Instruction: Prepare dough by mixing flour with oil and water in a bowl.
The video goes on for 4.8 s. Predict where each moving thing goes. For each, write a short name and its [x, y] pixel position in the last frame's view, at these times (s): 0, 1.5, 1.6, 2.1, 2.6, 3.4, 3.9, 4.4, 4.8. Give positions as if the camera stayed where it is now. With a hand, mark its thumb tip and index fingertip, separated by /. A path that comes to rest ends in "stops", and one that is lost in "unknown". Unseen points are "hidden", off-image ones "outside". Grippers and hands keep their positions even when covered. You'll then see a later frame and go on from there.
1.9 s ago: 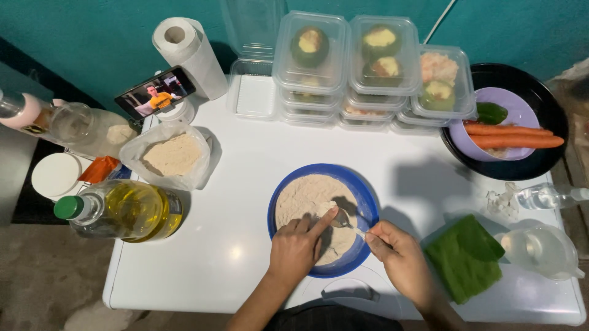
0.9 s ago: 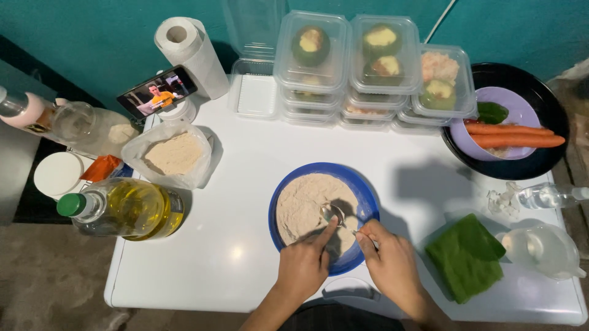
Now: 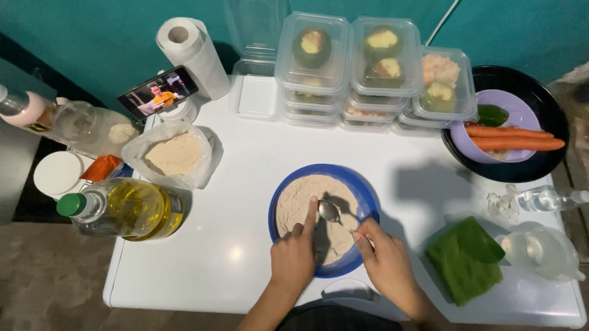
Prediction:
metal spoon: [344, 225] [340, 229] [338, 226] [342, 231] [341, 231] [339, 230] [343, 234] [343, 227] [331, 242]
left hand: [304, 243]/[317, 201] [318, 248]/[324, 206] [321, 250]/[327, 207] [315, 247]/[321, 204] [326, 263]/[340, 220] [312, 249]/[315, 203] [312, 254]/[314, 210] [311, 249]/[306, 218] [304, 249]/[317, 223]
right hand: [356, 236]/[359, 236] [353, 245]/[354, 237] [353, 244]/[355, 237] [354, 244]/[357, 236] [353, 241]/[357, 236] [354, 244]/[358, 240] [357, 247]/[359, 239] [355, 247]/[358, 242] [348, 256]/[349, 252]

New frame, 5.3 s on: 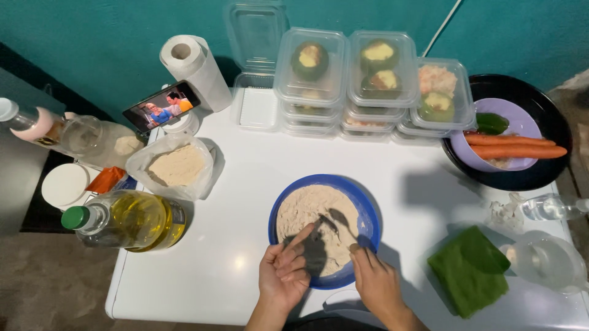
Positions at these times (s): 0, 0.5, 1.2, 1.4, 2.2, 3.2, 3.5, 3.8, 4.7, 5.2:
metal spoon: [341, 239] [342, 239] [346, 248] [347, 246] [345, 247] [344, 269] [344, 266] [351, 255] [348, 252] [343, 253]
left hand: [281, 246]/[311, 225] [281, 247]/[307, 227] [325, 275]/[319, 227] [327, 279]/[335, 233] [290, 250]/[317, 240] [322, 250]/[295, 214] [310, 238]/[307, 223] [305, 256]/[312, 214] [336, 261]/[326, 230] [320, 243]/[319, 245]
right hand: [350, 264]/[348, 252] [350, 265]/[351, 257] [356, 257]/[358, 257] [359, 253]/[361, 253] [351, 269]/[354, 263] [360, 278]/[361, 280] [361, 278]/[361, 278] [367, 270]/[369, 268] [362, 267]/[366, 261] [362, 264]/[366, 257]

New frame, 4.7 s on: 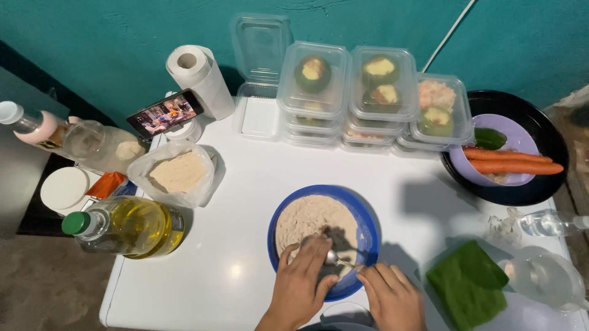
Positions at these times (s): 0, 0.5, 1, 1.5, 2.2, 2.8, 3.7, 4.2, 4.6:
metal spoon: [346, 264] [341, 265] [339, 264] [343, 262] [346, 261] [342, 265] [335, 260] [338, 266] [356, 265]
left hand: [335, 272]/[325, 241] [319, 253]/[317, 256] [318, 252]/[318, 256] [316, 253]/[321, 247] [313, 255]/[321, 237] [309, 249]/[315, 248] [345, 284]/[345, 263] [274, 251]/[306, 242] [313, 267]/[307, 260]
right hand: [360, 280]/[364, 274] [360, 277]/[364, 269] [361, 272]/[362, 264] [361, 267]/[363, 260] [361, 266]/[363, 260] [357, 272]/[356, 264] [353, 268]/[356, 262] [346, 287]/[349, 282] [365, 279]/[365, 272]

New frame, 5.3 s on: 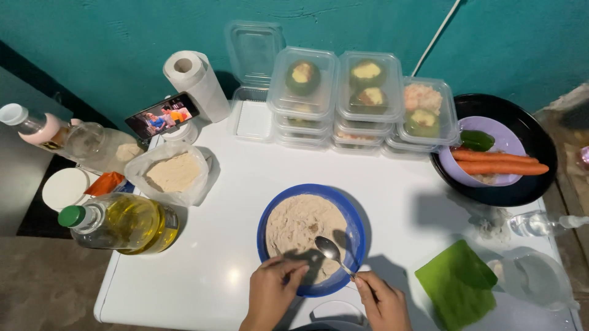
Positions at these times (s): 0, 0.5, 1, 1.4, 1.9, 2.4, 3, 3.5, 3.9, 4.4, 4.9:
metal spoon: [342, 264] [347, 264] [436, 249] [468, 225] [483, 218] [475, 230] stops
clear plastic measuring jug: [535, 279] [535, 279] [535, 279] [535, 279] [535, 279] [535, 279] [535, 279] [525, 268] [389, 254] [290, 261] [248, 234]
left hand: [304, 270]/[299, 246] [301, 270]/[299, 255] [292, 268]/[285, 241] [287, 266]/[278, 243] [288, 263]/[281, 243] [285, 263]/[272, 233] [278, 263]/[257, 233] [274, 254]/[254, 224] [290, 240]/[297, 228] [273, 243]/[288, 257] [232, 246]/[234, 230]
right hand: [359, 280]/[358, 277] [363, 279]/[360, 276] [432, 258]/[427, 254] [461, 236]/[462, 237] [486, 233]/[484, 235] [460, 243]/[458, 244] [470, 258]/[466, 258] [510, 276]/[502, 276] [414, 240]/[409, 243] [309, 236]/[310, 243] [333, 235]/[327, 232]

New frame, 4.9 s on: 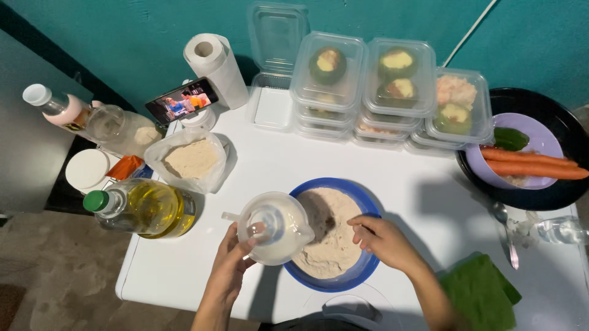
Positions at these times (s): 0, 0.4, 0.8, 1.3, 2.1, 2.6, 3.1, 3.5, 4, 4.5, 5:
clear plastic measuring jug: [273, 228] [273, 225] [272, 224] [273, 220] [274, 222] [266, 217] [238, 228] [228, 247] stops
green cloth: [480, 293] [480, 293] [480, 296] [506, 299] [547, 302] stops
left hand: [254, 238]/[254, 221] [252, 239]/[244, 222] [251, 237]/[242, 221] [254, 233]/[241, 217] [256, 236]/[238, 217] [246, 231]/[242, 219] [220, 244]/[235, 231] [214, 265]/[224, 258] [214, 270]/[208, 267] [280, 249]/[271, 216] [276, 254]/[268, 222]
right hand: [355, 231]/[348, 227] [419, 260]/[412, 252] [446, 308]/[442, 306] unknown

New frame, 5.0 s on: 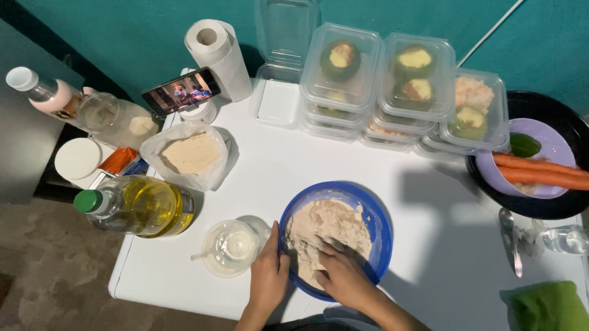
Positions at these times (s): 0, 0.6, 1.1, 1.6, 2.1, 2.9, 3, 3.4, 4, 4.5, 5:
left hand: [281, 256]/[273, 221] [284, 266]/[275, 229] [284, 264]/[276, 228] [285, 263]/[276, 229] [285, 263]/[280, 228] [286, 263]/[280, 229] [286, 262]/[280, 229] [285, 261]/[278, 227] [285, 258]/[278, 225] [291, 257]/[284, 225] [316, 199]/[321, 183]
right hand: [315, 269]/[314, 247] [298, 229]/[312, 225] [329, 262]/[314, 236] [340, 248]/[328, 226] [301, 207]/[302, 210] [331, 244]/[315, 237] [326, 237]/[318, 233] [344, 251]/[330, 232] [313, 248]/[317, 227] [345, 261]/[329, 250] [338, 248]/[327, 242]

